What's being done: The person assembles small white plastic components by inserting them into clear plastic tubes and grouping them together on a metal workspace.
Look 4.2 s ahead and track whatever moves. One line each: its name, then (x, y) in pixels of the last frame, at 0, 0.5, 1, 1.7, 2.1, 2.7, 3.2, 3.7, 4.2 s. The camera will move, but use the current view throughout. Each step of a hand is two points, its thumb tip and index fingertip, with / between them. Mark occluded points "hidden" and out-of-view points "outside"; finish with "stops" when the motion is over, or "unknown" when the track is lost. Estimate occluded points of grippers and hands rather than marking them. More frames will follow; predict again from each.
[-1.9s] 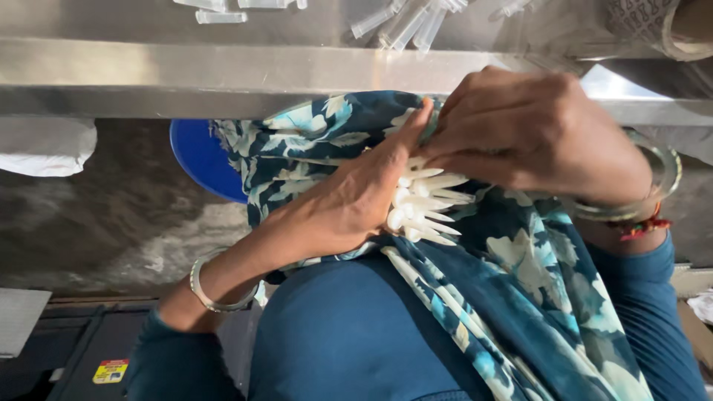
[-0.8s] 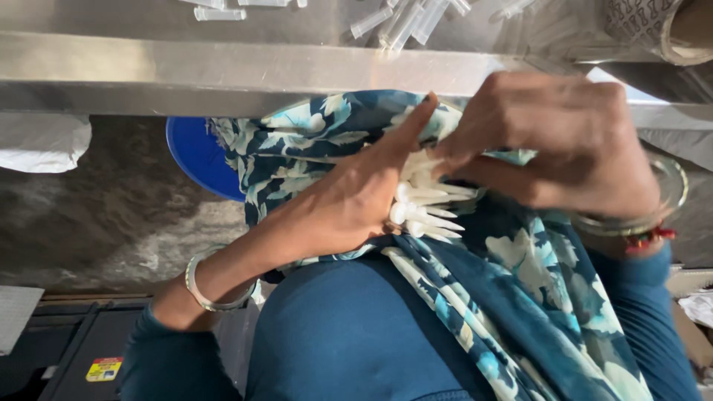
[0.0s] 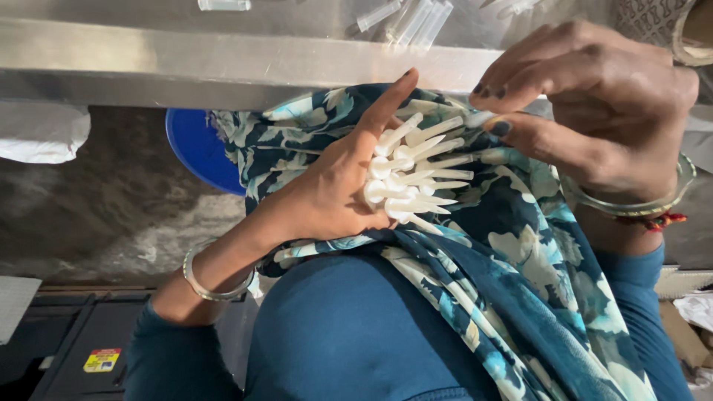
bundle of white plastic droppers: (412, 173) (416, 187) (416, 168) (410, 175) (415, 179) (404, 162) (409, 179) (406, 161) (406, 162)
clear plastic tube cap: (479, 118) (430, 159) hidden hidden hidden hidden hidden hidden hidden
clear plastic tube cap: hidden hidden hidden hidden hidden (456, 143) (412, 185) hidden hidden
left hand: (399, 219)/(409, 102) (405, 216)/(409, 89) (408, 218)/(405, 100) (411, 216)/(396, 68) (404, 218)/(406, 77) (401, 218)/(397, 87) (406, 219)/(386, 88) (398, 217)/(386, 80) (403, 214)/(381, 64)
right hand: (507, 122)/(504, 97) (444, 176)/(446, 144) (476, 54)/(459, 44) (454, 183)/(457, 156) (467, 174)/(458, 170) (497, 141)/(487, 135) (452, 196)/(441, 169) (432, 58)/(421, 35) (481, 207)/(475, 203)

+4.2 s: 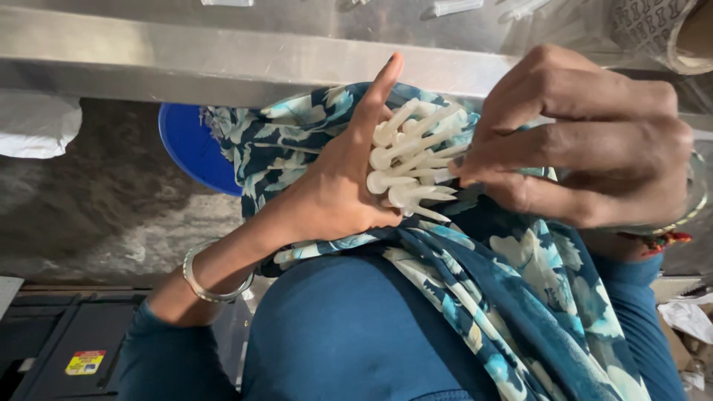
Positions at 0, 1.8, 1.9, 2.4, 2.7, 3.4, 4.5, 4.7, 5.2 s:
bundle of white plastic droppers: (412, 158) (423, 148) (421, 151) (426, 148) (423, 143) (393, 135) (386, 124) (388, 123) (398, 131)
clear plastic tube cap: (457, 7) hidden (469, 60) (434, 176) (420, 178) hidden hidden hidden hidden
clear plastic tube cap: hidden hidden hidden hidden hidden hidden hidden (460, 155) (420, 178)
left hand: (406, 211)/(392, 58) (411, 197)/(395, 49) (413, 196)/(393, 53) (416, 197)/(399, 55) (408, 192)/(405, 59) (389, 204)/(376, 53) (393, 190)/(368, 46) (396, 193)/(369, 47) (398, 192)/(375, 63)

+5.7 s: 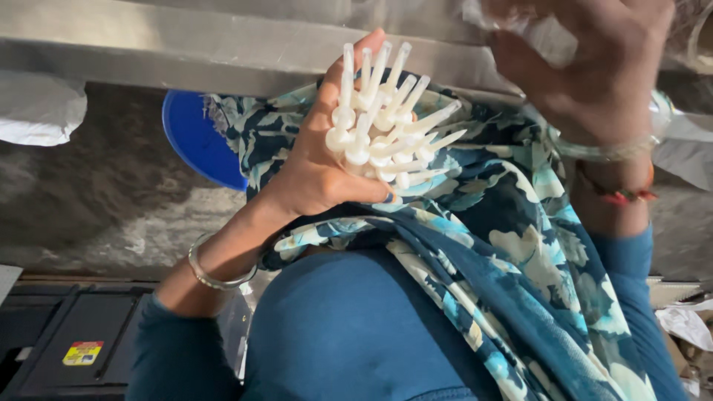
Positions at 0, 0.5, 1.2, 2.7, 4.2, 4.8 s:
bundle of white plastic droppers: (381, 123) (395, 133) (374, 113) (362, 103) (385, 117) (406, 146)
clear plastic tube cap: (477, 13) (444, 159) hidden hidden hidden hidden
left hand: (386, 189)/(367, 50) (389, 191)/(379, 56) (382, 189)/(353, 53) (389, 179)/(337, 44) (396, 180)/(357, 40) (417, 188)/(384, 60)
right hand: (507, 20)/(512, 3) (469, 155)/(501, 146) (521, 21)/outside unknown

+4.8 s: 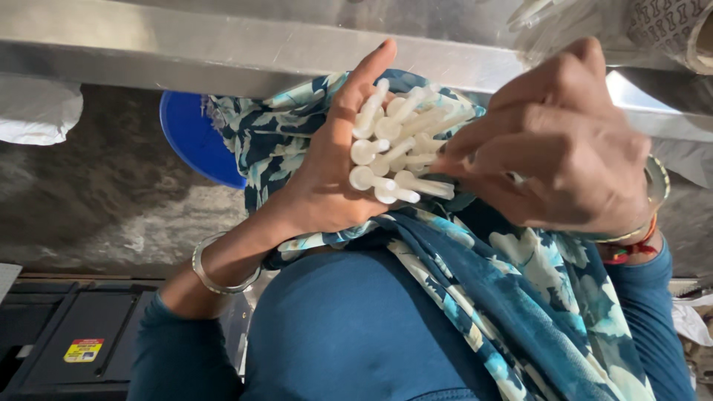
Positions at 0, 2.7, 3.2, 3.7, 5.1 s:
right hand: (447, 173)/(460, 160) outside unknown

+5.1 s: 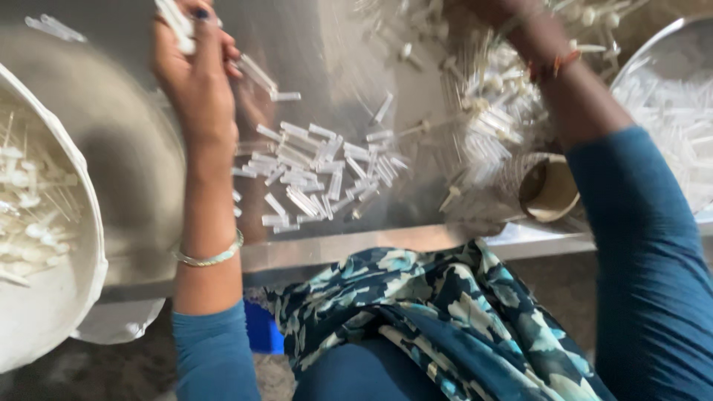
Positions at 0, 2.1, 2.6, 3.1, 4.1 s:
small bunch of white droppers: (180, 27) hidden (342, 99) (317, 142) (270, 225)
round metal bowl: (668, 106) (668, 106) (668, 106) (668, 106) (646, 246)
pile of white plastic droppers: (496, 72) hidden hidden (393, 232) (393, 232)

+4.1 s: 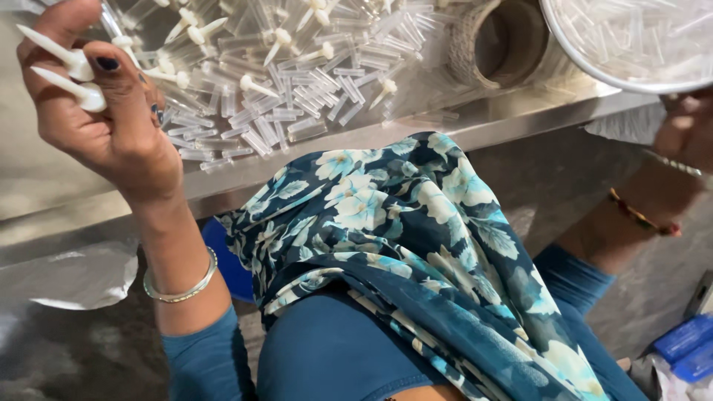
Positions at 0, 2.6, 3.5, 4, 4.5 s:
round metal bowl: (635, 33) (637, 8) stops

